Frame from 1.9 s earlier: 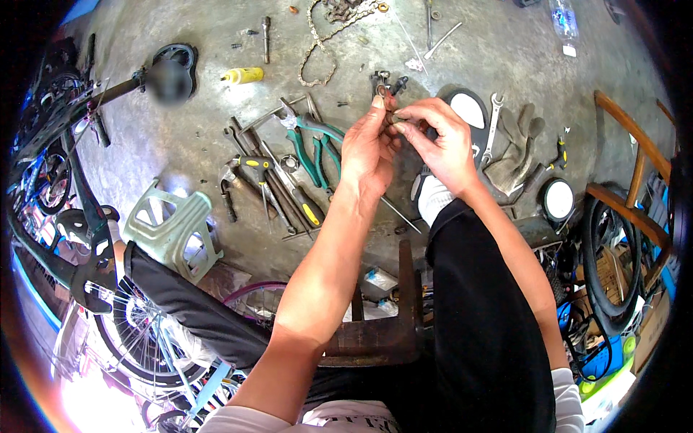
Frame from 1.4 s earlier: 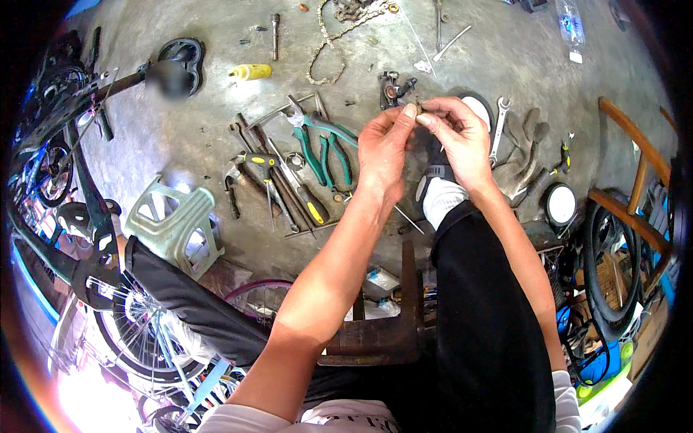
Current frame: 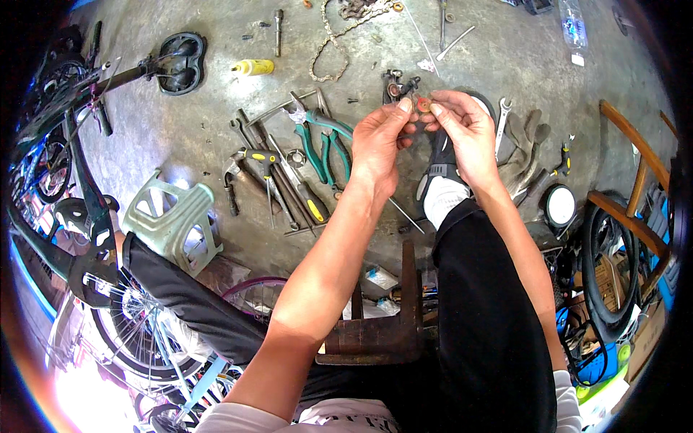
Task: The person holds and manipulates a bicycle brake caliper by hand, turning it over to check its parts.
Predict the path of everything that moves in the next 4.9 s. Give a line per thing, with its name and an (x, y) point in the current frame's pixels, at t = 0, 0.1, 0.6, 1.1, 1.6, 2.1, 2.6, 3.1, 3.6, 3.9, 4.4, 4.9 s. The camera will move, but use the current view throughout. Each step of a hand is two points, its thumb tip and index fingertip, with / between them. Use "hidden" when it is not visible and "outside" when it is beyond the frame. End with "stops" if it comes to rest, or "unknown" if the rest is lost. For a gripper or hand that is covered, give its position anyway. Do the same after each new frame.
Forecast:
small red brake pad: (423, 104) (424, 104) (423, 103) (436, 96) (426, 98) (439, 93) (440, 93) (438, 93) (435, 91) (436, 93) (415, 105) (405, 114)
small dark round brake pad: (413, 97) (413, 98) (417, 101) (362, 121) (356, 120) hidden hidden hidden hidden hidden (364, 77) (364, 77)
left hand: (405, 102)/(411, 109) (403, 101)/(411, 108) (420, 109)/(407, 107) (364, 125)/(367, 126) (360, 124)/(357, 121) (385, 100)/(373, 91) (395, 97)/(387, 85) (387, 102)/(380, 91) (371, 102)/(359, 94) (370, 91)/(357, 83) (377, 119)/(367, 106) (398, 120)/(398, 116)
right hand: (436, 107)/(432, 94) (437, 106)/(433, 93) (433, 109)/(428, 99) (444, 101)/(438, 85) (429, 97)/(427, 87) (445, 98)/(441, 89) (447, 99)/(443, 89) (444, 99)/(442, 89) (444, 98)/(443, 82) (441, 100)/(442, 84) (424, 109)/(425, 90) (416, 117)/(415, 98)

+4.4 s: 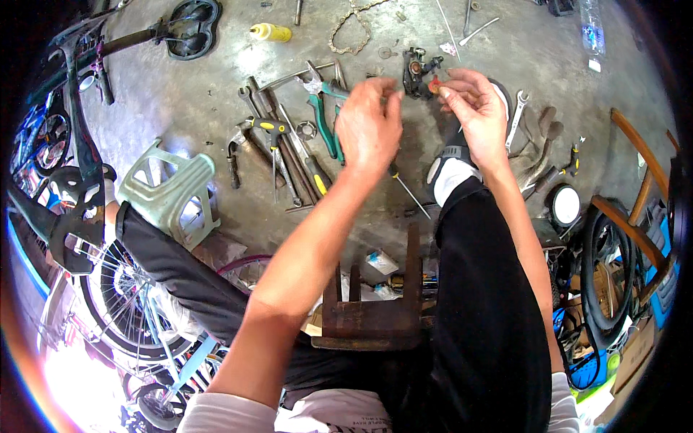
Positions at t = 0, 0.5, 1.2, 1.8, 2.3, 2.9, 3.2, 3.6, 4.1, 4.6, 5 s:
small red brake pad: (435, 86) (424, 94) hidden hidden hidden hidden hidden hidden hidden hidden hidden
left hand: (395, 96)/(386, 81) (417, 99)/(416, 96) (402, 75)/(398, 72) (408, 80)/(406, 74) (410, 75)/(409, 68) (410, 69)/(408, 61) (404, 72)/(405, 64) (412, 74)/(405, 66) (405, 73)/(400, 68) stops
right hand: (444, 91)/(446, 73) (435, 97)/(436, 79) (439, 90)/(438, 80) (430, 86)/(438, 66) (421, 88)/(432, 62) (421, 84)/(433, 60) (420, 85)/(435, 63) (427, 86)/(435, 60) (440, 74)/(438, 79) (437, 74)/(437, 82) (425, 82)/(437, 63)

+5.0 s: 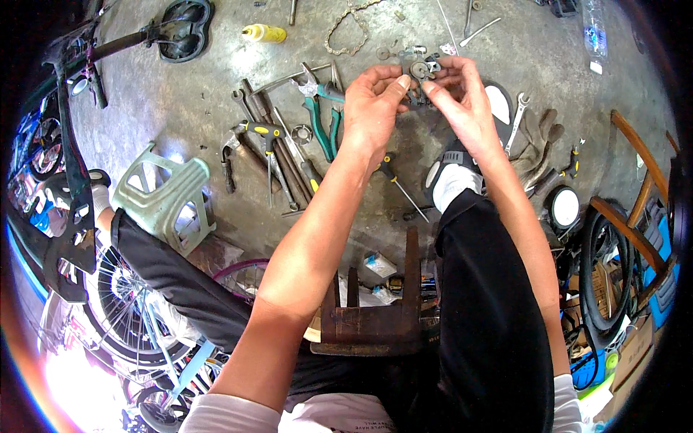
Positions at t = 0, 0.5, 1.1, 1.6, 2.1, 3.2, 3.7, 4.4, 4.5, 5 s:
black bicycle brake caliper: (419, 74) (420, 77) (412, 82) (410, 84) (409, 85) (410, 79) (413, 83) (426, 91) stops
left hand: (407, 79)/(401, 72) (414, 71)/(411, 74) (399, 70)/(403, 74) (390, 70)/(401, 73) (384, 68)/(399, 73) (383, 64)/(392, 71) (392, 67)/(402, 71) (415, 103)/(409, 85) stops
right hand: (426, 85)/(438, 65) (423, 98)/(435, 62) (424, 108)/(428, 58) (423, 108)/(429, 57) (414, 122)/(426, 60) (427, 106)/(435, 73) (416, 119)/(432, 56) (428, 120)/(441, 57) stops

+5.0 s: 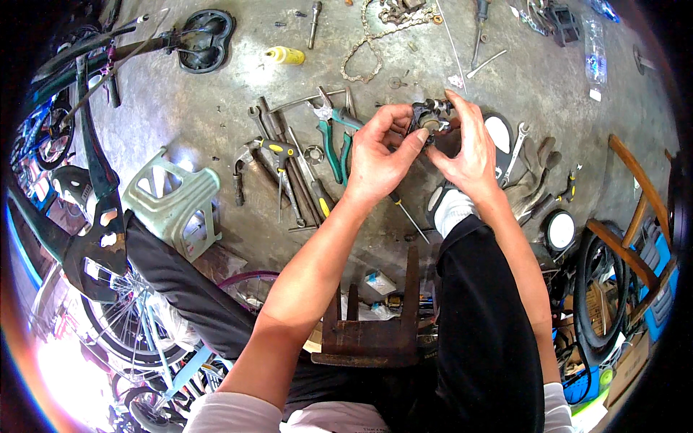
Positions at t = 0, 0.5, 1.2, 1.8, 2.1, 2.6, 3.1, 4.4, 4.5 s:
right hand: (432, 148)/(447, 91) (431, 149)/(446, 94) (430, 147)/(447, 117) (426, 150)/(446, 104) (429, 153)/(445, 106) (430, 157)/(444, 119) (427, 158)/(442, 107) (426, 150)/(443, 124) (427, 151)/(443, 126)

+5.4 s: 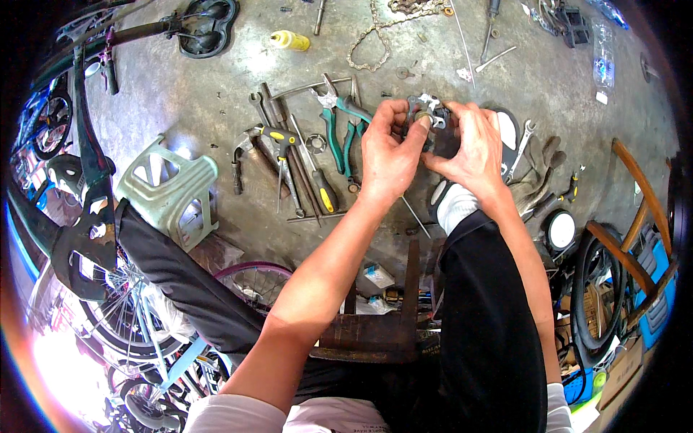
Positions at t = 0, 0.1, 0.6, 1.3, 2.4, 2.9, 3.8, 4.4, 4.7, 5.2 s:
black bicycle brake caliper: (427, 115) (426, 115) (426, 116) (424, 114) (436, 127) (436, 127) (435, 128) (428, 111) (437, 105) (482, 118)
left hand: (422, 122)/(410, 111) (422, 121)/(410, 110) (422, 123)/(414, 113) (427, 121)/(413, 111) (439, 136)/(426, 123) (443, 136)/(427, 121) (439, 137)/(424, 122) (425, 138)/(405, 121) (431, 133)/(418, 128) (476, 149)/(466, 145)
right hand: (431, 156)/(447, 107) (431, 156)/(448, 106) (430, 155)/(446, 108) (434, 152)/(454, 135) (436, 143)/(449, 98) (437, 141)/(455, 130) (436, 143)/(447, 96) (436, 146)/(448, 92) (443, 141)/(457, 86) (477, 146)/(491, 92)

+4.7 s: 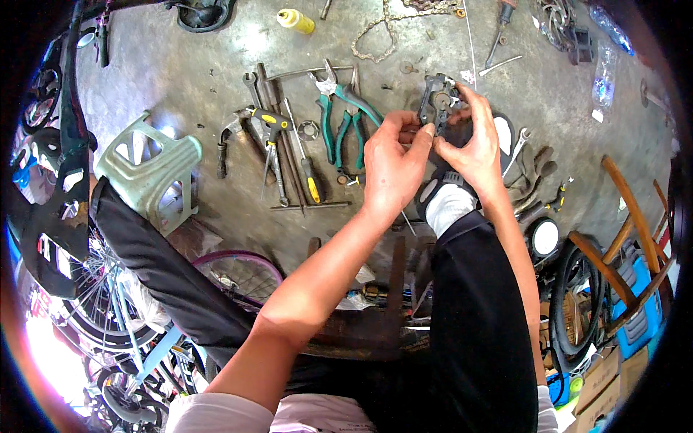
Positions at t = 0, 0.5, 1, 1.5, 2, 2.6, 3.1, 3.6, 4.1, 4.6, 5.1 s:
black bicycle brake caliper: (437, 103) (481, 120) (560, 134) (568, 137) (565, 137) (566, 139) (564, 139) (562, 140) (552, 138) (439, 109) (425, 106)
left hand: (429, 130)/(416, 124) (474, 150)/(463, 145) (552, 166)/(545, 157) (558, 165)/(552, 158) (555, 164)/(549, 158) (554, 166)/(549, 161) (554, 167)/(548, 161) (550, 167)/(545, 160) (539, 165)/(534, 156) (429, 131)/(425, 126) (418, 125)/(411, 125)
right hand: (438, 139)/(459, 86) (472, 148)/(493, 97) (547, 165)/(563, 110) (556, 165)/(572, 115) (555, 164)/(571, 123) (559, 166)/(570, 137) (559, 167)/(567, 145) (555, 166)/(566, 138) (543, 163)/(562, 114) (461, 135)/(463, 92) (447, 109)/(443, 89)

